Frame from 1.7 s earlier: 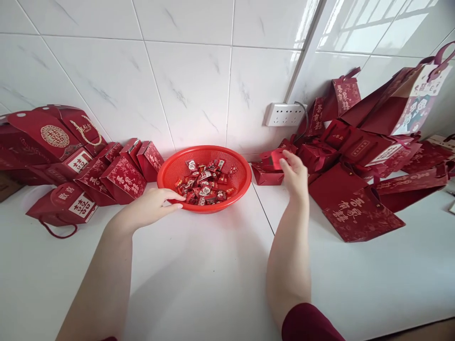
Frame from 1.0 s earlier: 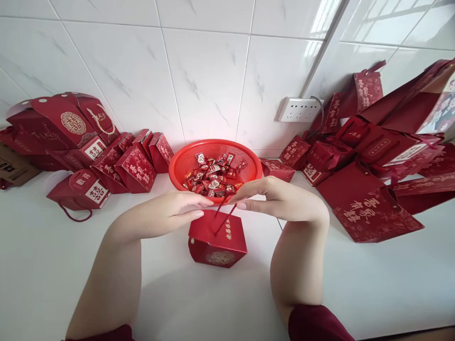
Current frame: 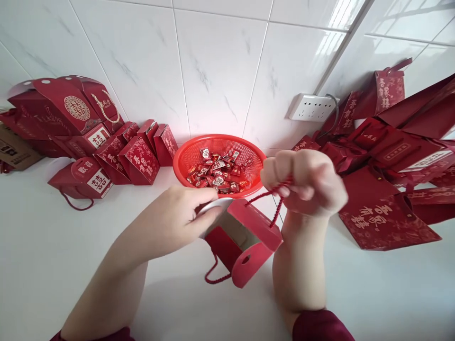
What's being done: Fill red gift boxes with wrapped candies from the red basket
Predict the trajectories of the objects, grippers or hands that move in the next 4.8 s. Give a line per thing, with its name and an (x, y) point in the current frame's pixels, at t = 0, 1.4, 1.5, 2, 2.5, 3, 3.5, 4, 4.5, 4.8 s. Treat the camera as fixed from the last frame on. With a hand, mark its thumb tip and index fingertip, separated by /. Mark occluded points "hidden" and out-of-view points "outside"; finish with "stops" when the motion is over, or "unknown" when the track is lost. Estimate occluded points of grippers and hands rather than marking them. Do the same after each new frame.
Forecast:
small red gift box with cord handles: (240, 242) (216, 246) (217, 245) (222, 248) (220, 247) (230, 263) (229, 242) (225, 239) (225, 236) (227, 234)
left hand: (219, 209)/(210, 218) (203, 216)/(197, 219) (207, 218)/(205, 214) (214, 256)/(216, 246) (220, 255)/(209, 248) (228, 284)/(212, 273) (212, 253)/(204, 263) (210, 234)/(197, 245) (208, 241)/(215, 235) (220, 255)/(221, 246)
right hand: (315, 170)/(306, 197) (246, 236)/(245, 239) (249, 236)/(244, 237) (252, 241)/(236, 218) (247, 236)/(235, 228) (254, 254)/(257, 256) (254, 248)/(265, 249) (239, 234)/(248, 249) (234, 248)/(233, 230) (224, 266)/(229, 216)

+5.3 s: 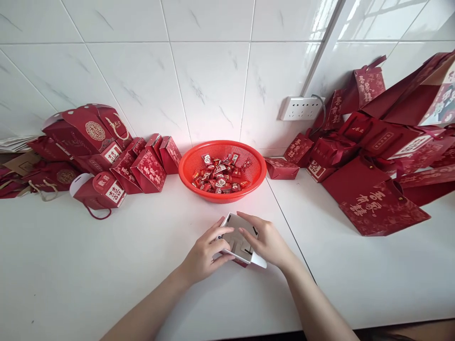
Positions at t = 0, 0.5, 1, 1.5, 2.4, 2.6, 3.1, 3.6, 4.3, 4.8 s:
small red gift box with cord handles: (238, 241) (232, 230) (227, 228) (227, 226) (226, 225) (227, 224) (228, 225) (230, 227) stops
red and dark brown wrapped candy: hidden hidden hidden hidden hidden hidden (238, 176) (234, 207) (241, 175) (232, 197)
left hand: (230, 253)/(228, 255) (223, 246)/(224, 239) (206, 231)/(207, 208) unknown
right hand: (241, 228)/(237, 212) (249, 219)/(244, 212) (257, 221)/(247, 228) (238, 168)/(236, 174) (221, 188)/(234, 194) (223, 184)/(234, 191) (230, 169)/(234, 166) (234, 190)/(228, 191) (247, 167)/(241, 167) (236, 180)/(230, 182)

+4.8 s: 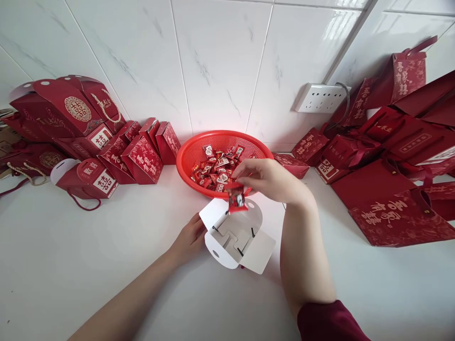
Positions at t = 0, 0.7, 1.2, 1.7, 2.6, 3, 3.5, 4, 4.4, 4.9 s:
red and dark brown wrapped candy: (236, 198) (240, 246) stops
orange-red wrapped candy with gold lettering: hidden hidden hidden hidden (230, 180) (234, 187) (228, 200) (233, 182) (232, 187) (229, 176)
left hand: (213, 231)/(219, 216) (210, 225)/(217, 218) (210, 226)/(217, 219) (193, 215)/(196, 209) (227, 177)/(232, 196) (229, 182)/(234, 203) (237, 178)/(228, 193) (239, 183)/(239, 200) (233, 179)/(237, 204) (232, 178)/(228, 197)
right hand: (243, 180)/(236, 182) (238, 171)/(238, 173) (236, 173)/(239, 170) (232, 167)/(226, 164) (243, 181)/(240, 210) (250, 186)/(240, 210) (234, 203)/(247, 212) (241, 184)/(243, 198) (243, 193)/(237, 207) (244, 178)/(237, 195)

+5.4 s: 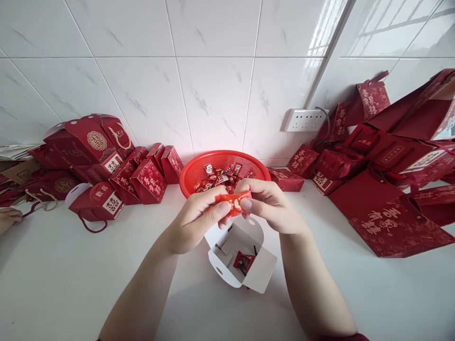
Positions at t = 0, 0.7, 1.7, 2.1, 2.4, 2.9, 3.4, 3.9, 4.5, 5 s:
orange-red wrapped candy with gold lettering: (234, 203) (231, 209) (231, 257) stops
red wrapped candy with white label: hidden hidden hidden hidden hidden hidden hidden hidden (228, 201) (226, 190)
left hand: (229, 203)/(237, 215) (227, 206)/(226, 222) (203, 204)/(209, 204) (201, 204)/(208, 204) (198, 204)/(207, 205) (199, 205)/(206, 206) (198, 206)/(207, 207) (198, 206)/(206, 206) (198, 206)/(206, 206) (216, 189)/(217, 196)
right hand: (238, 204)/(247, 211) (240, 207)/(242, 217) (247, 216)/(245, 220) (233, 191)/(232, 196) (219, 209)/(215, 209) (228, 202)/(230, 198) (220, 212)/(220, 207) (229, 213)/(227, 213) (231, 207)/(220, 208) (229, 180)/(228, 175)

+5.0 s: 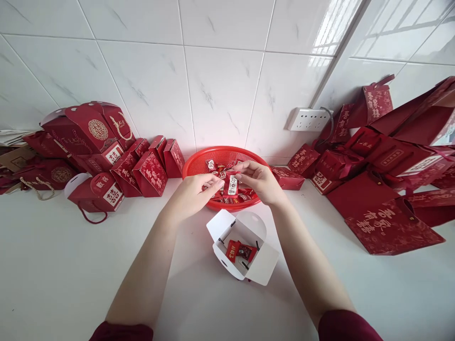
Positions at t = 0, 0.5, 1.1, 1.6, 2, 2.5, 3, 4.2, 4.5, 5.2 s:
red wrapped candy with white label: (232, 185) (241, 183) (243, 187) (239, 187) (239, 184) (241, 189) (240, 189) (249, 254) stops
left hand: (222, 184)/(222, 190) (231, 173)/(228, 186) (231, 186)/(226, 195) (223, 187)/(218, 194) (223, 186)/(218, 192) (230, 190)/(226, 199) (226, 192)/(223, 200) (206, 214)/(210, 218) (222, 256)/(227, 215) (230, 275)/(233, 236)
right hand: (236, 175)/(234, 170) (250, 186)/(244, 179) (256, 182)/(258, 191) (252, 184)/(253, 192) (251, 182)/(253, 191) (247, 184)/(249, 193) (250, 185)/(252, 195) (281, 211)/(271, 211) (280, 250)/(270, 207) (269, 257)/(256, 216)

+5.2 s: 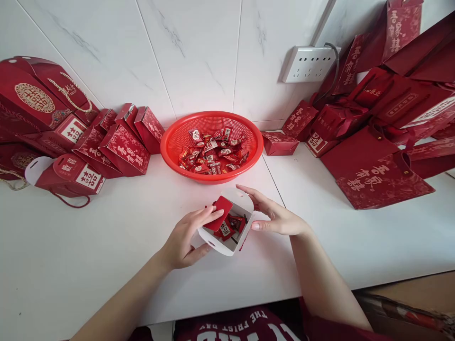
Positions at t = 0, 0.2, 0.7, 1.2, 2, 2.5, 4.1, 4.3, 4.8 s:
small red gift box with cord handles: (227, 223) (228, 222) (227, 227) (225, 229) (225, 236) (211, 235) (1, 162) (3, 159) hidden
left hand: (212, 245)/(212, 210) (211, 240)/(219, 215) (215, 244)/(225, 227) (218, 244)/(227, 228) (221, 259)/(230, 230) (208, 259)/(211, 230) (13, 160)/outside (23, 162)/outside unknown
right hand: (250, 226)/(238, 187) (240, 218)/(232, 190) (232, 223)/(223, 203) (234, 217)/(223, 215) (234, 219)/(229, 220) (238, 210)/(232, 210) (230, 220)/(225, 222) stops

